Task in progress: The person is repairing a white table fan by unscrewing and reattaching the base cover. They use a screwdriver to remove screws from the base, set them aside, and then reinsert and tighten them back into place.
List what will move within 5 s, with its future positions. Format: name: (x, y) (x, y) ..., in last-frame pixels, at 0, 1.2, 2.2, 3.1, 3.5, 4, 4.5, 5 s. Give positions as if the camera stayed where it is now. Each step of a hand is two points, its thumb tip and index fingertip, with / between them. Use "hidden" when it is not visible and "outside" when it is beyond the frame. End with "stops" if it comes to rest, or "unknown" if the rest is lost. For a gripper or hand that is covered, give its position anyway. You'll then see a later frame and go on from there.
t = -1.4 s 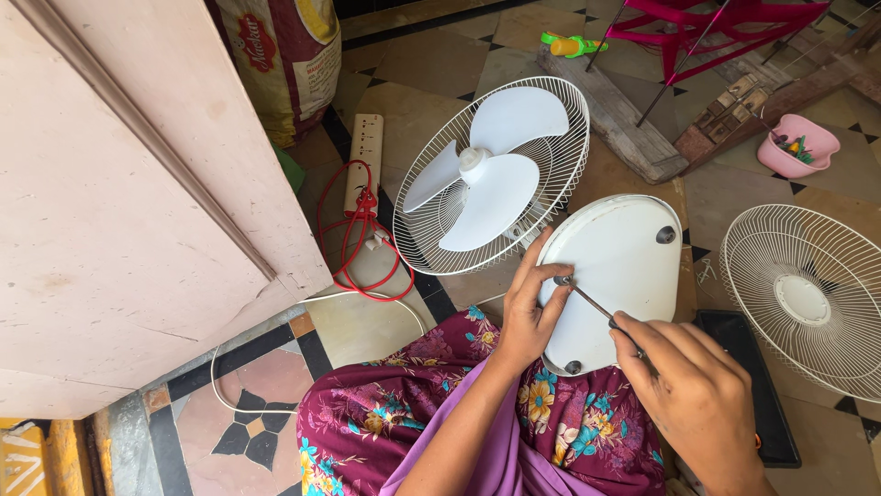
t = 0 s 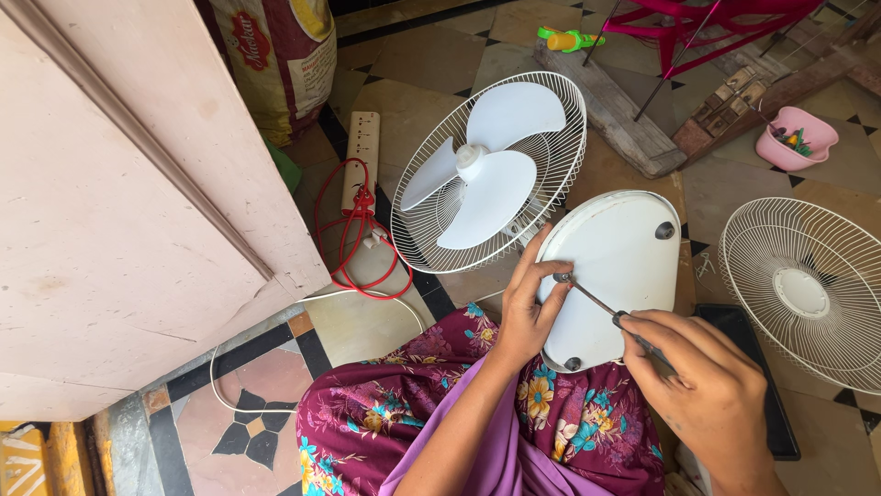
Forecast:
right hand: (632, 337)/(635, 317) (631, 337)/(635, 317) (611, 329)/(632, 312) (620, 341)/(630, 320) (621, 340)/(629, 314) (629, 342)/(639, 321) (617, 351)/(635, 320) (623, 349)/(646, 339)

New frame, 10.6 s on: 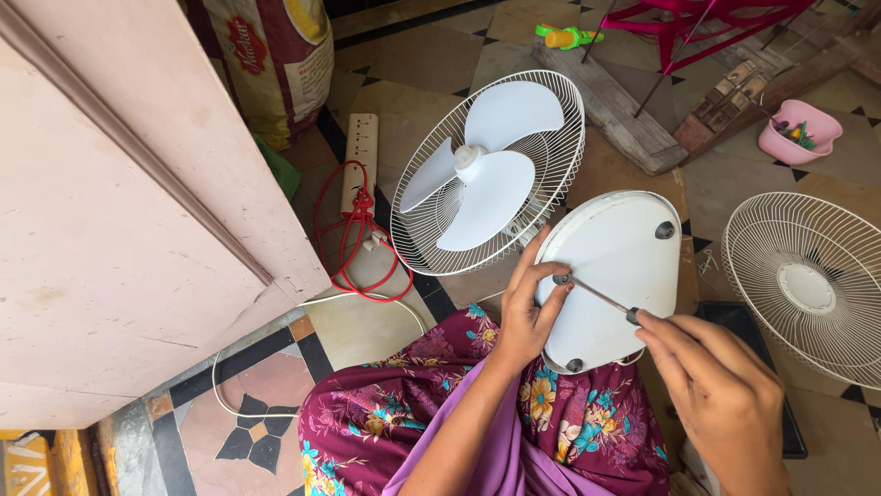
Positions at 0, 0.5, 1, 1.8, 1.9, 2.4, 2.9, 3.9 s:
large black-handled screwdriver: (635, 316) (628, 316) (624, 318) (630, 318) (630, 318) (614, 326) (644, 315) (755, 326)
left hand: (569, 288)/(564, 270) (568, 288)/(565, 270) (568, 287)/(564, 269) (568, 288)/(565, 271) (568, 288)/(565, 272) (567, 288)/(563, 270) (567, 289)/(564, 272) (544, 286)/(536, 270)
right hand: (647, 339)/(652, 312) (638, 339)/(643, 310) (632, 341)/(640, 315) (635, 339)/(649, 312) (632, 337)/(647, 311) (612, 341)/(630, 322) (653, 339)/(658, 312) (759, 340)/(761, 327)

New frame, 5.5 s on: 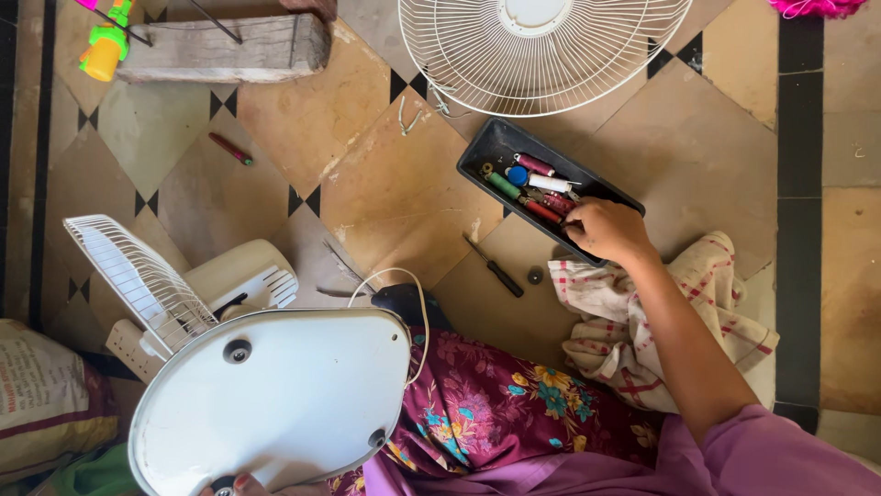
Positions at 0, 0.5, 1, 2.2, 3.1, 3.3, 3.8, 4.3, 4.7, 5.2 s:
white table fan: hidden (248, 354) (238, 387) (215, 419) (217, 422) (216, 421) (218, 424) (215, 429) (218, 420) (220, 421)
small black screwdriver: hidden (572, 220) (447, 333) outside outside outside outside outside stops
right hand: (568, 229)/(568, 223) (568, 216)/(562, 211) (454, 335)/(441, 323) outside outside outside outside outside outside outside

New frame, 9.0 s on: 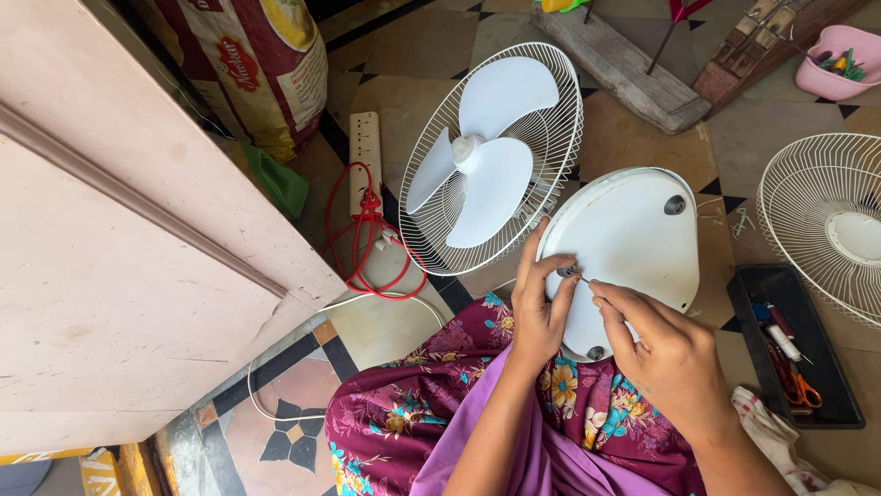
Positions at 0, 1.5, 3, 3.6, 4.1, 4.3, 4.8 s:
small black screwdriver: (593, 284) hidden (607, 295) (596, 288) (594, 287) (593, 286) (602, 289)
right hand: (605, 309)/(601, 286) (670, 395)/(682, 396) (608, 294)/(616, 286) (605, 301)/(610, 286) (612, 305)/(607, 286) (614, 308)/(606, 288) (614, 299)/(616, 287)

